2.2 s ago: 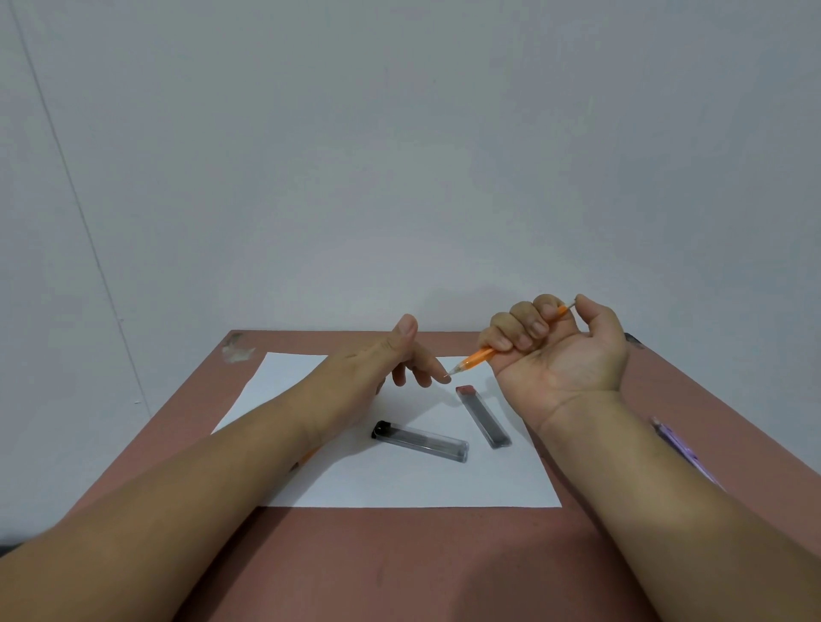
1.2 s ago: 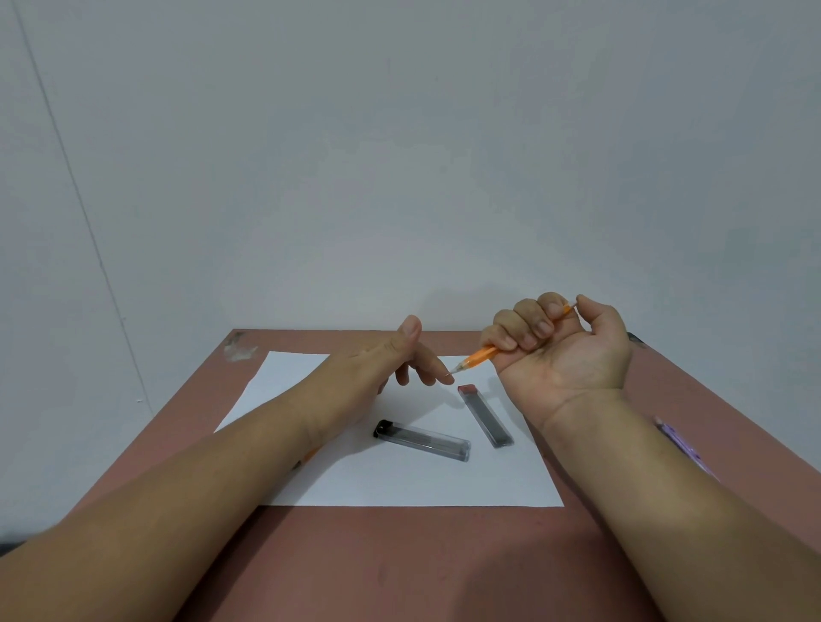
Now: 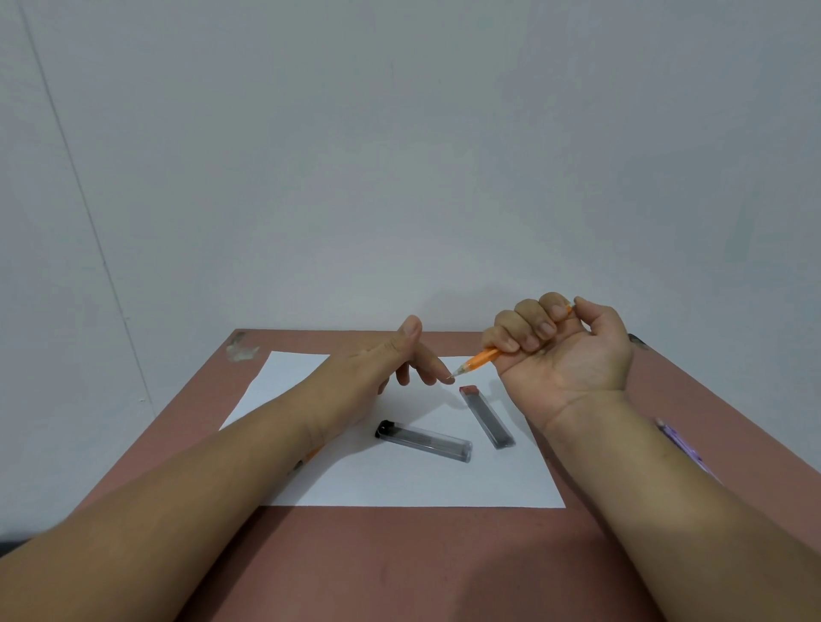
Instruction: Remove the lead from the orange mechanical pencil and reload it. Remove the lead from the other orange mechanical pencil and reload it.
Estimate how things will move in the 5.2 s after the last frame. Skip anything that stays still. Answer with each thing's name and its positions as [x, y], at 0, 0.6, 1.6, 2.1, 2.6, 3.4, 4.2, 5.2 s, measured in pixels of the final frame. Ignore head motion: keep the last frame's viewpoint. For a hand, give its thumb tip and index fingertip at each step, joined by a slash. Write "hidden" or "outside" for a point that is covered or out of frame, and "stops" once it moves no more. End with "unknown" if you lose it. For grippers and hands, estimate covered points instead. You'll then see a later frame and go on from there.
orange mechanical pencil: [514, 339] [514, 338] [515, 340] [514, 342] [511, 342] [500, 327] [608, 364] [696, 450]
left hand: [414, 311]/[451, 376] [411, 314]/[451, 380] [424, 373]/[423, 374] [435, 385]/[439, 336] [444, 380]/[439, 328] [445, 370]/[437, 331] [545, 474]/[554, 387] [467, 431]/[476, 381]
right hand: [568, 302]/[560, 320] [568, 301]/[557, 320] [568, 303]/[559, 321] [568, 306]/[560, 322] [565, 306]/[557, 323] [529, 282]/[503, 280] [568, 322]/[567, 340] [687, 426]/[698, 456]

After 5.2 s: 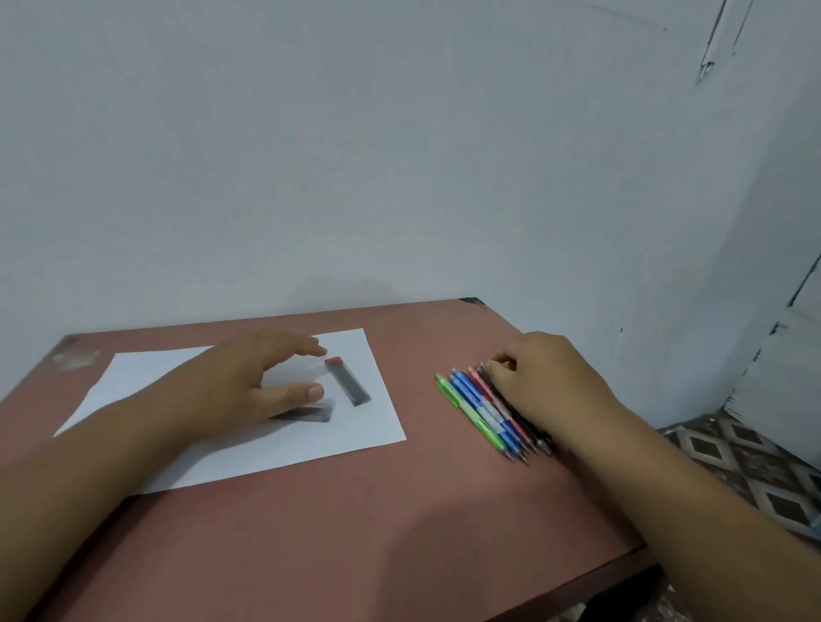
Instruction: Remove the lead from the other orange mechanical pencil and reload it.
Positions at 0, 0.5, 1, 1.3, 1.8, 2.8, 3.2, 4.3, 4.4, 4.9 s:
orange mechanical pencil: [482, 373] [512, 397] stops
orange mechanical pencil: [192, 406] [192, 406] [192, 406] [207, 400] [225, 361] [217, 322] [216, 329] stops
small clear pencil cap: hidden hidden hidden hidden hidden [293, 305] [297, 317] [308, 350] stops
tiny pencil eraser: hidden hidden hidden hidden hidden [281, 306] [282, 322] [296, 316] [309, 317] [314, 335]
left hand: [318, 392]/[329, 349] [242, 363]/[247, 343] [204, 341]/[226, 348] [211, 340]/[232, 348] [219, 340]/[238, 349] [217, 327]/[236, 324] [218, 333]/[232, 325] stops
right hand: [491, 359]/[501, 381] [337, 331]/[347, 356] [253, 371]/[218, 375] [250, 370]/[229, 371] [270, 346]/[263, 357] [311, 300]/[302, 297] [318, 338]/[295, 327] [313, 311]/[305, 322] [324, 313]/[315, 324] [331, 344]/[330, 356]

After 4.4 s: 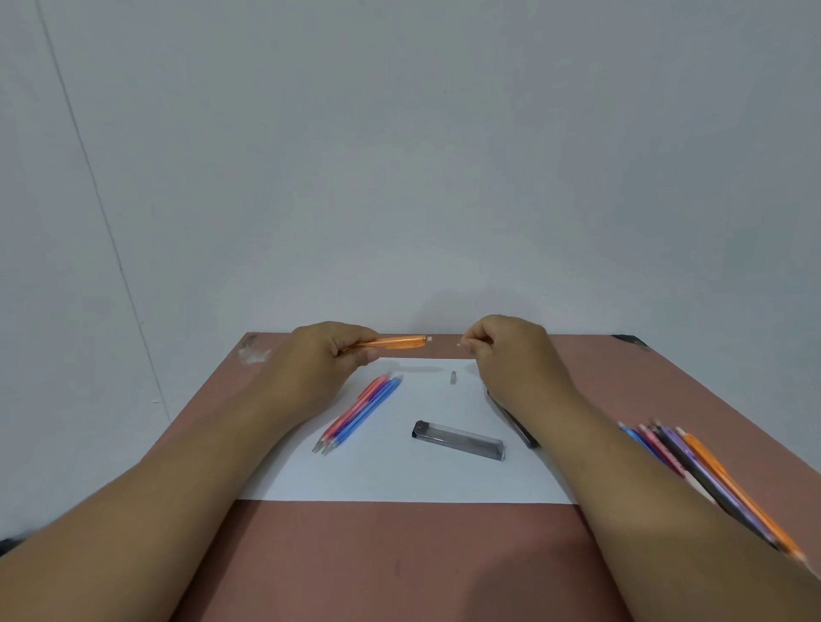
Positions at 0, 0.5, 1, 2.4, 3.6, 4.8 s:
orange mechanical pencil: [377, 344] [378, 347] [381, 347] [432, 367] hidden [448, 369]
pencil lead case with black cap: [459, 440] [459, 440] [459, 440] [459, 440] [442, 386] [447, 344]
tiny pencil eraser: [459, 344] [461, 363] [463, 382] stops
left hand: [370, 346]/[384, 338] [372, 349]/[385, 342] [376, 350]/[391, 341] [370, 352]/[377, 360] [413, 352]/[422, 341] [406, 320]/[420, 320]
right hand: [473, 340]/[463, 351] [475, 374]/[472, 386] [447, 338]/[435, 321] [486, 356]/[476, 369] [415, 376]/[433, 371] [432, 360]/[422, 333]

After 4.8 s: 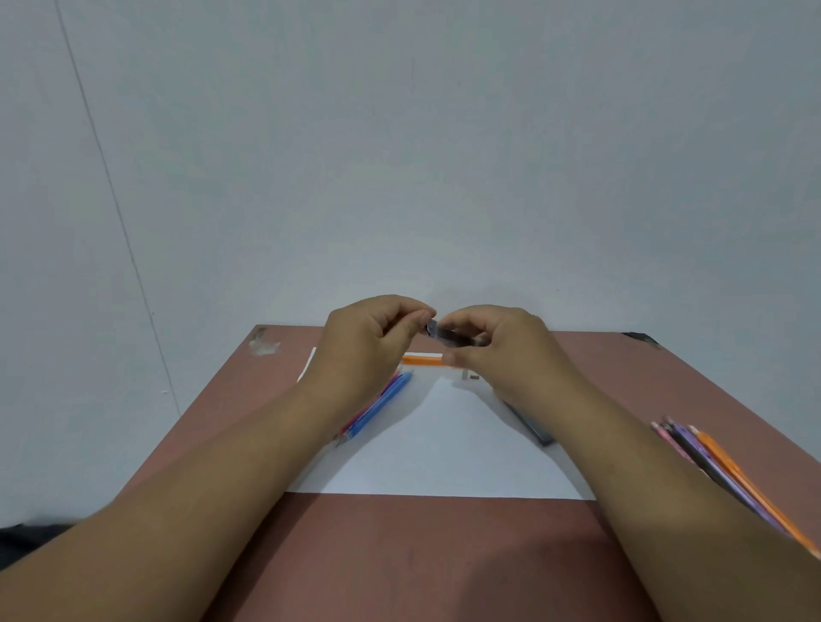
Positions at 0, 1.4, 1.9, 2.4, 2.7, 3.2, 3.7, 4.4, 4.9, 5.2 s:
pencil lead case with black cap: [459, 339] [459, 334] [460, 332] [463, 330] [465, 338] [464, 329] [472, 322] [479, 318] [485, 309] [469, 318]
thin pencil lead: hidden hidden hidden hidden hidden hidden hidden [436, 330] [409, 318] [402, 314]
left hand: [418, 314]/[432, 314] [403, 304]/[444, 353] [398, 301]/[441, 352] [397, 301]/[442, 355] [398, 300]/[443, 353] [398, 302]/[442, 356] [425, 344]/[441, 354] [423, 343]/[428, 351] [388, 326]/[391, 334] [378, 318]/[385, 327]
right hand: [444, 354]/[434, 327] [481, 337]/[434, 302] [483, 333]/[438, 279] [489, 329]/[447, 262] [483, 339]/[436, 320] [489, 330]/[445, 283] [495, 325]/[459, 269] [503, 324]/[469, 272] [478, 322]/[476, 304] [453, 332]/[464, 310]

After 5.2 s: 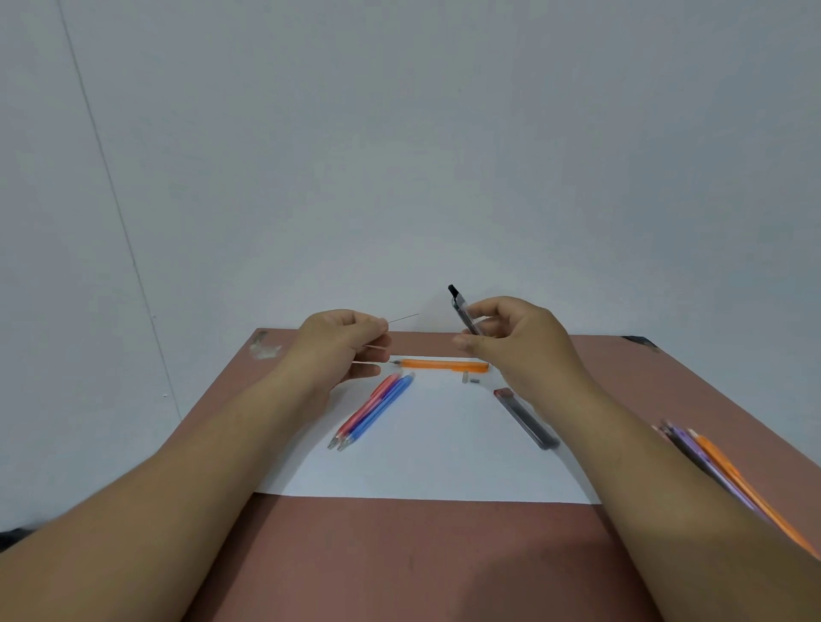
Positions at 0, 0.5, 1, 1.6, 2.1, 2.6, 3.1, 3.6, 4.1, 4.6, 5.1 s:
orange mechanical pencil: [440, 365] [440, 365] [440, 365] [440, 365] [440, 365] [440, 365] [440, 365] [454, 365] [410, 337] [398, 319] [390, 313]
pencil lead case with black cap: [470, 322] [469, 333] [473, 338] [463, 353] [447, 395] [445, 441] stops
thin pencil lead: [403, 318] [404, 326] [431, 374] hidden hidden [418, 349] [442, 337] hidden hidden hidden hidden
left hand: [378, 321]/[385, 331] [382, 321]/[387, 332] [411, 359]/[405, 369] [399, 337]/[398, 350] [395, 336]/[391, 350] [400, 338]/[394, 352] [432, 331]/[433, 342] [442, 357]/[442, 355] [385, 337]/[401, 338] [390, 325]/[395, 324] [377, 321]/[391, 316]
right hand: [454, 336]/[464, 314] [441, 347]/[462, 304] [445, 357]/[462, 301] [435, 367]/[444, 311] [421, 389]/[420, 368] [427, 416]/[439, 408] [451, 339]/[442, 339] [485, 318]/[476, 313] [492, 298]/[489, 295] [454, 295]/[450, 287] [437, 301]/[429, 285]

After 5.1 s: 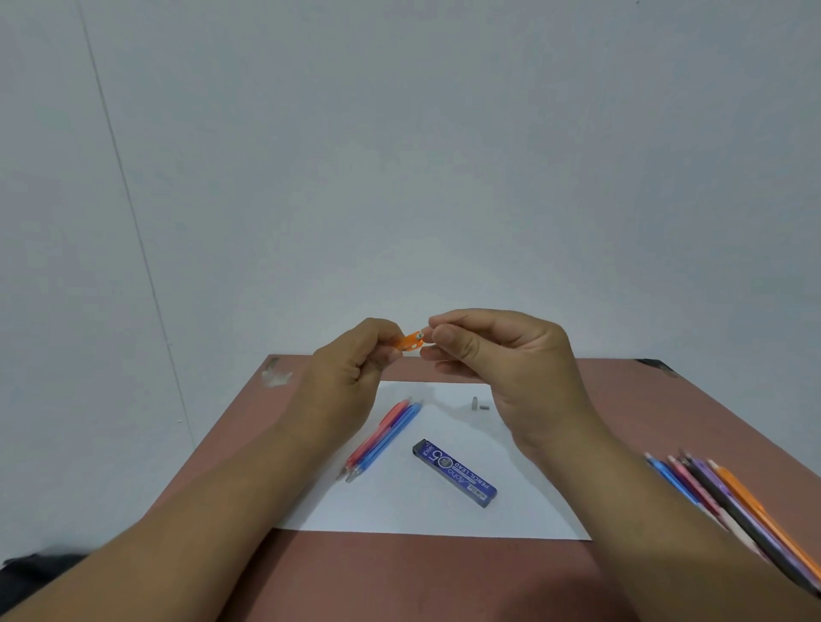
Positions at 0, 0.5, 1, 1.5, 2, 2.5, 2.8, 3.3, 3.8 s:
orange mechanical pencil: [396, 345] [396, 345] [402, 349] [408, 354] [402, 355] [403, 354] [401, 359] [408, 365] [408, 365]
tiny pencil eraser: [485, 408] [485, 408] [485, 408] [485, 408] [485, 408] [483, 406] [474, 385] [456, 338] [456, 341]
left hand: [385, 350]/[399, 345] [384, 348]/[399, 342] [384, 350]/[403, 345] [399, 357]/[407, 354] [398, 359]/[402, 353] [401, 361]/[405, 355] [398, 364]/[410, 357] stops
right hand: [442, 334]/[434, 318] [440, 333]/[435, 319] [440, 340]/[438, 325] [443, 340]/[441, 326] [478, 343]/[466, 334] [492, 393]/[487, 409] [510, 387]/[499, 396] [469, 339]/[460, 336] [472, 340]/[462, 343]

